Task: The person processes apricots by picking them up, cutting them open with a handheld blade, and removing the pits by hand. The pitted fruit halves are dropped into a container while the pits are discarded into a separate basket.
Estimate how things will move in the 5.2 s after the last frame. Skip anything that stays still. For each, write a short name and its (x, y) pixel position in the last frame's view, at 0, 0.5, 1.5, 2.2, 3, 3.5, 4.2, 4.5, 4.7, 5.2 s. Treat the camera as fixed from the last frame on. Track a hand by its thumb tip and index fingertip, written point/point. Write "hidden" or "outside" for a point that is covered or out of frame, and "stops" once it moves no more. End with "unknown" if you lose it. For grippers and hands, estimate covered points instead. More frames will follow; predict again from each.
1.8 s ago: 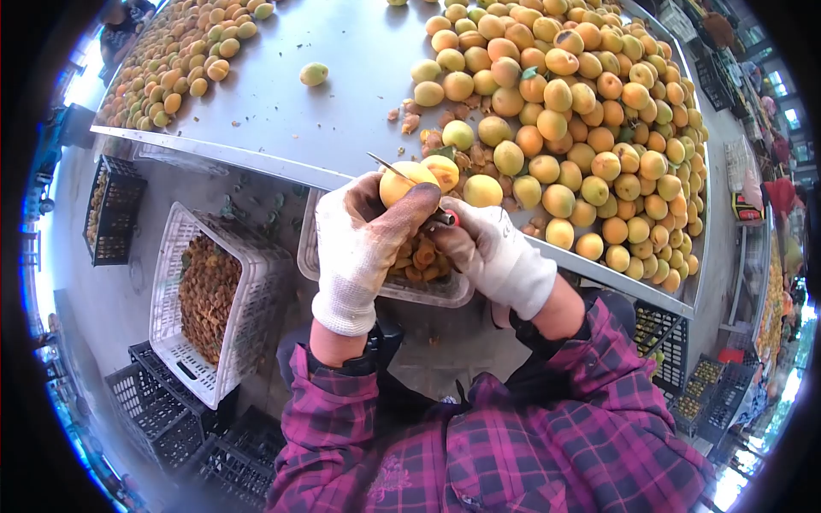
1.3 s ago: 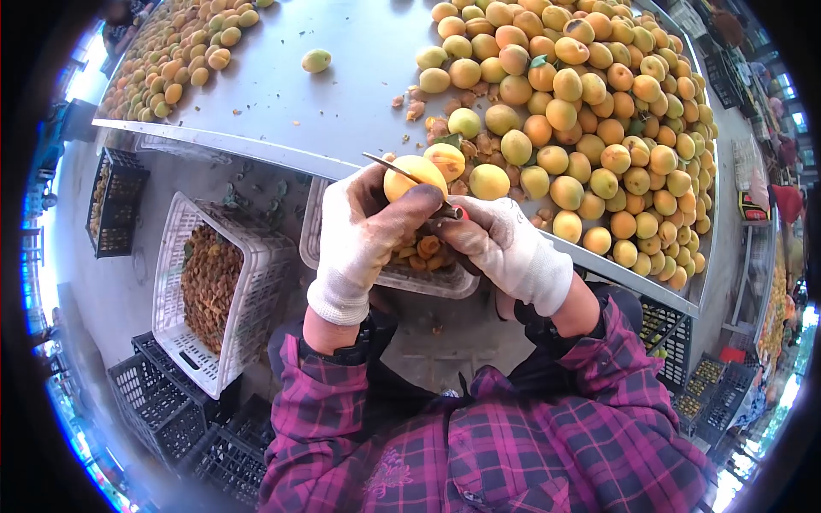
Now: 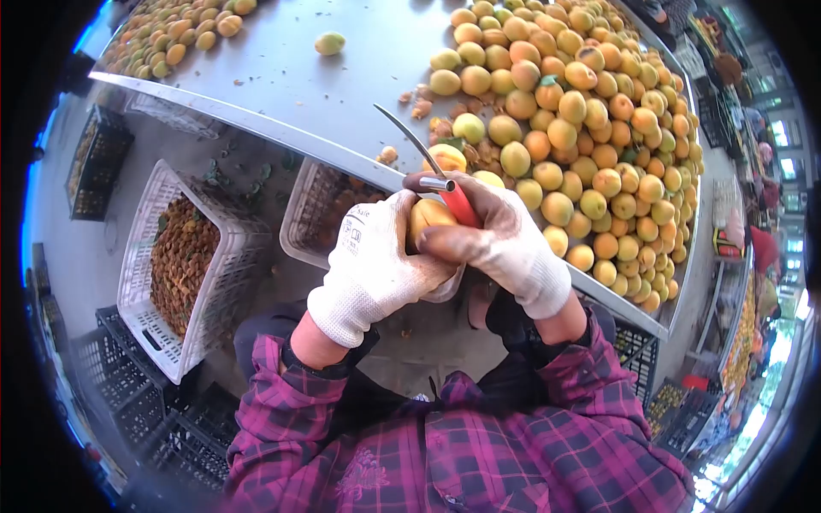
red-handled curved pitting knife: (448, 190) (519, 166) (557, 195) (515, 192) (515, 188) (535, 203) (504, 225) (542, 209) (529, 203) (515, 209)
yellow-orange apricot: (432, 223) (408, 212) (400, 193) (375, 183) (378, 188) (379, 186) (395, 187) (386, 192) (384, 189) (375, 190)
left hand: (453, 251)/(432, 216) (418, 226)/(428, 201) (361, 146)/(422, 159) (346, 164)/(372, 153) (355, 161)/(386, 156) (335, 149)/(393, 148) (374, 170)/(399, 164) (345, 154)/(408, 157) (352, 165)/(388, 147) (357, 182)/(375, 144)
right hand: (425, 239)/(417, 189) (504, 185)/(456, 178) (490, 149)/(463, 168) (465, 166)/(438, 164) (455, 167)/(440, 161) (459, 171)/(445, 169) (423, 185)/(420, 178) (465, 170)/(444, 170) (455, 171)/(436, 174) (450, 171)/(428, 177)

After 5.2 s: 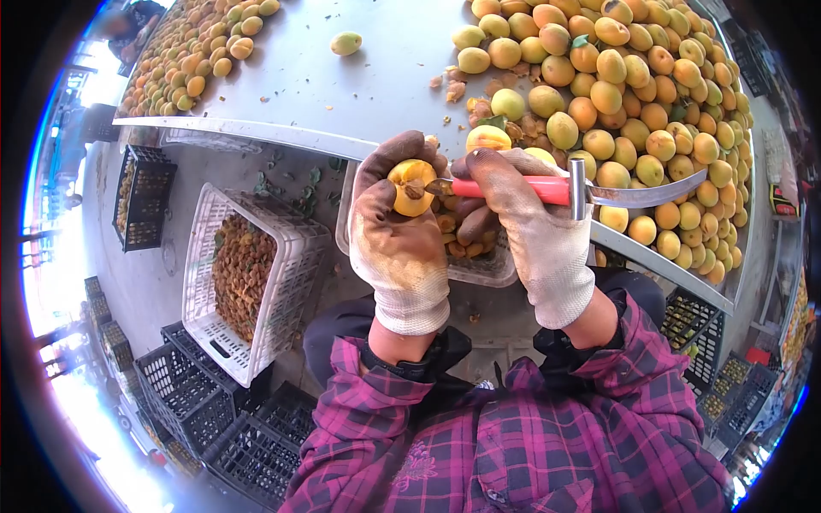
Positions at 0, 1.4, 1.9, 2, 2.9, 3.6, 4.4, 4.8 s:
red-handled curved pitting knife: (562, 191) (534, 194) (523, 188) (507, 225) (530, 200) (542, 186) (529, 195) (537, 157)
yellow-orange apricot: (412, 187) (379, 192) (383, 194) (385, 194) (383, 190) (386, 197) (392, 206) (434, 204)
left hand: (391, 182)/(405, 140) (374, 182)/(379, 152) (367, 187)/(376, 155) (378, 186)/(386, 155) (360, 186)/(374, 150) (357, 190)/(385, 156) (368, 189)/(391, 168) (364, 152)/(443, 145)
right hand: (483, 158)/(463, 167) (449, 176)/(439, 163) (449, 174)/(434, 165) (425, 202)/(416, 185) (447, 174)/(436, 171) (445, 163)/(433, 165) (437, 187)/(425, 181) (475, 172)/(467, 153)

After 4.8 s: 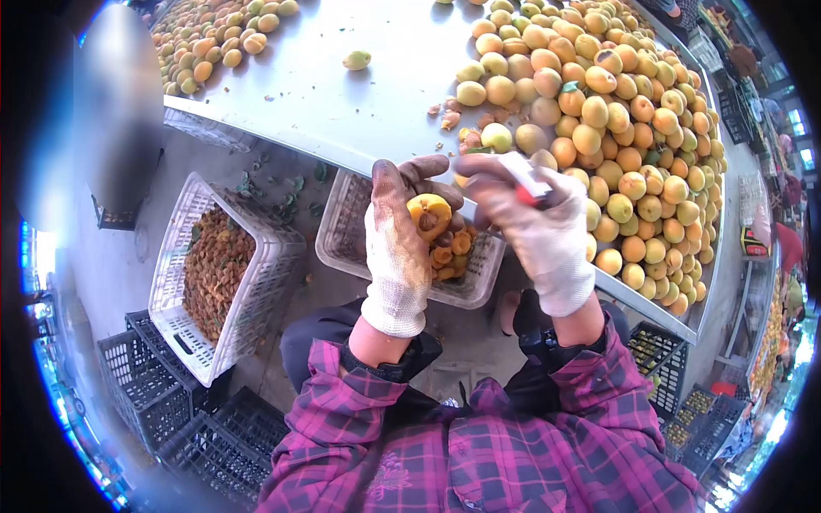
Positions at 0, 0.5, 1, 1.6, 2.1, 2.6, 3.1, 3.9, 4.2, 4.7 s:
red-handled curved pitting knife: (526, 183) (452, 255) (533, 175) (578, 153) (646, 188) (612, 191) (586, 196) (540, 200) (594, 183) (489, 193)
yellow-orange apricot: (428, 217) (447, 224) (451, 205) (519, 180) (504, 169) (488, 171) (473, 186) (442, 187) (437, 181) (466, 224)
left hand: (375, 161)/(442, 166) (411, 170)/(476, 188) (429, 168)/(456, 162) (497, 167)/(511, 151) (502, 180)/(487, 138) (494, 185)/(470, 146) (457, 168)/(459, 150) (415, 156)/(453, 160) (405, 150)/(446, 154) (445, 161)/(465, 170)
right hand: (472, 190)/(467, 174) (467, 252)/(458, 215) (495, 184)/(502, 176) (547, 152)/(536, 151) (606, 148)/(582, 141) (567, 154)/(545, 158) (546, 160)/(514, 177) (511, 167)/(480, 178) (546, 136)/(510, 147) (469, 199)/(479, 184)

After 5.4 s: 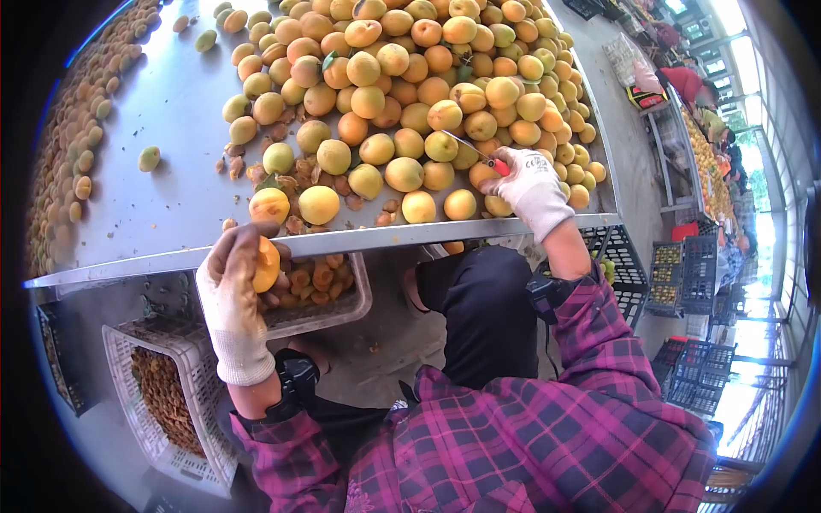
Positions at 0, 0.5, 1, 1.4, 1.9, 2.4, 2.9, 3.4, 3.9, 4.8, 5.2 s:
red-handled curved pitting knife: (491, 162) (528, 152) (244, 227) (247, 225) (282, 255) (252, 273) (255, 266) (249, 262) (252, 261) (231, 237) (235, 245)
red-blushed apricot: (485, 176) (485, 161) (191, 252) (183, 279) (223, 284) (182, 282) (212, 256) (207, 257) (217, 251) (169, 241) (170, 248)
left hand: (246, 227)/(271, 228) (266, 279)/(248, 257) (224, 293)/(174, 223) (189, 280)/(188, 236) (245, 296)/(223, 254) (165, 273)/(186, 232) (197, 255)/(215, 231) (219, 245)/(223, 241) (216, 245)/(230, 237) (180, 216)/(197, 214) (182, 225)/(182, 215)
right hand: (481, 188)/(497, 154) (490, 164)/(498, 157) (220, 207)/(230, 241) (243, 234)/(250, 237) (285, 275)/(275, 248) (241, 298)/(242, 268) (247, 288)/(246, 257) (244, 282)/(234, 244) (257, 291)/(252, 263) (235, 263)/(230, 229) (235, 266)/(232, 233)

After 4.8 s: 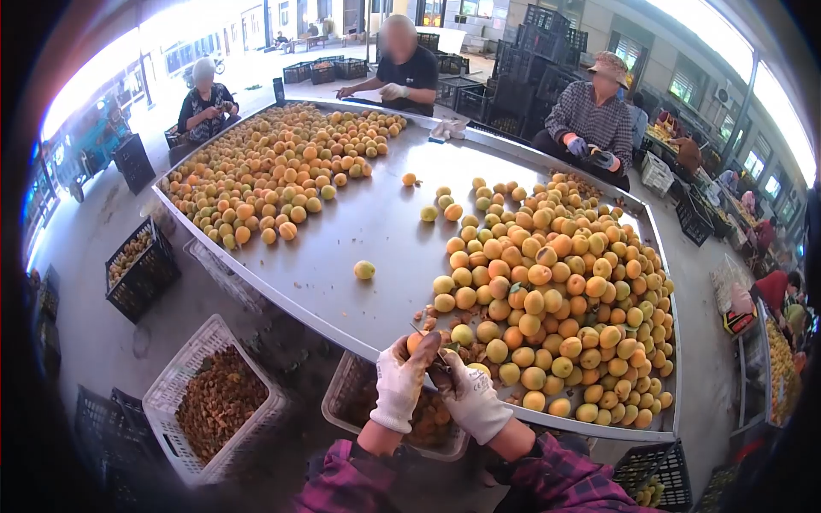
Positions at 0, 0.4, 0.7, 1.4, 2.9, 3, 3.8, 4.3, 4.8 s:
red-handled curved pitting knife: (440, 363) (434, 368) (437, 370) (437, 367) (441, 375) (439, 375) (439, 375) (428, 382) (442, 376)
left hand: (434, 337)/(434, 341) (432, 342)/(421, 335) (438, 350)/(422, 342) (431, 347)/(420, 343) (412, 329)/(426, 345) (413, 333)/(427, 347) (406, 336)/(421, 347) (392, 334)/(419, 350) (427, 353)/(430, 351)
right hand: (436, 377)/(440, 359) (430, 378)/(433, 361) (430, 381)/(432, 363) (431, 376)/(437, 369) (434, 381)/(438, 366) (434, 384)/(438, 368) (431, 383)/(435, 367) (417, 389)/(424, 373) (435, 388)/(441, 366)

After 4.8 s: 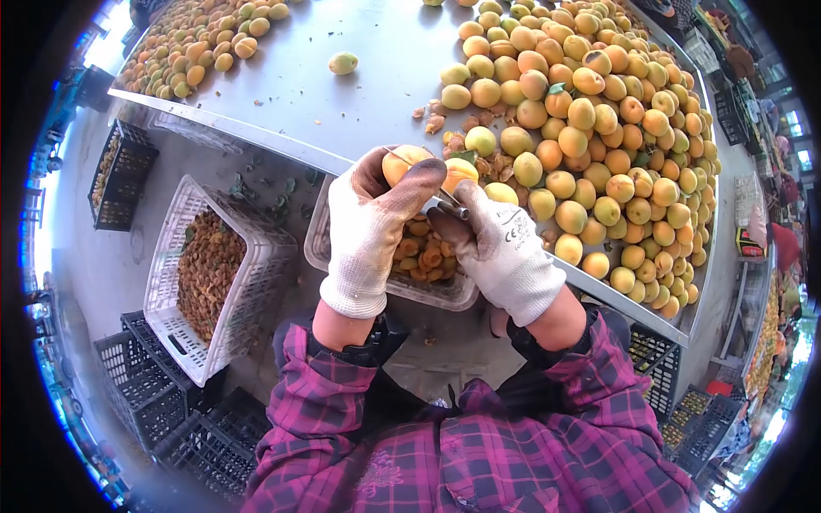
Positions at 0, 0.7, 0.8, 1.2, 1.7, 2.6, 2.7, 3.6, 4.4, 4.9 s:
red-handled curved pitting knife: (453, 205) (463, 198) (460, 198) (464, 200) (457, 201) (446, 215) (443, 215) (491, 190) (483, 203) (499, 196)
red-blushed apricot: (409, 168) (428, 167) (426, 168) (425, 169) (430, 174) (418, 179) (417, 180) (455, 212) (462, 224) (419, 232)
left hand: (427, 166)/(432, 163) (452, 174)/(441, 155) (452, 175)/(442, 156) (449, 179)/(440, 151) (453, 182)/(410, 132) (425, 203)/(397, 128) (420, 205)/(391, 128) (453, 236)/(443, 140) (454, 251)/(460, 169) (421, 241)/(428, 181)
right hand: (441, 225)/(451, 188) (444, 218)/(443, 182) (440, 217)/(436, 182) (450, 219)/(465, 178) (452, 223)/(461, 192) (422, 230)/(420, 217) (422, 235)/(424, 223) (462, 235)/(460, 183) (472, 240)/(467, 191) (476, 232)/(465, 197)

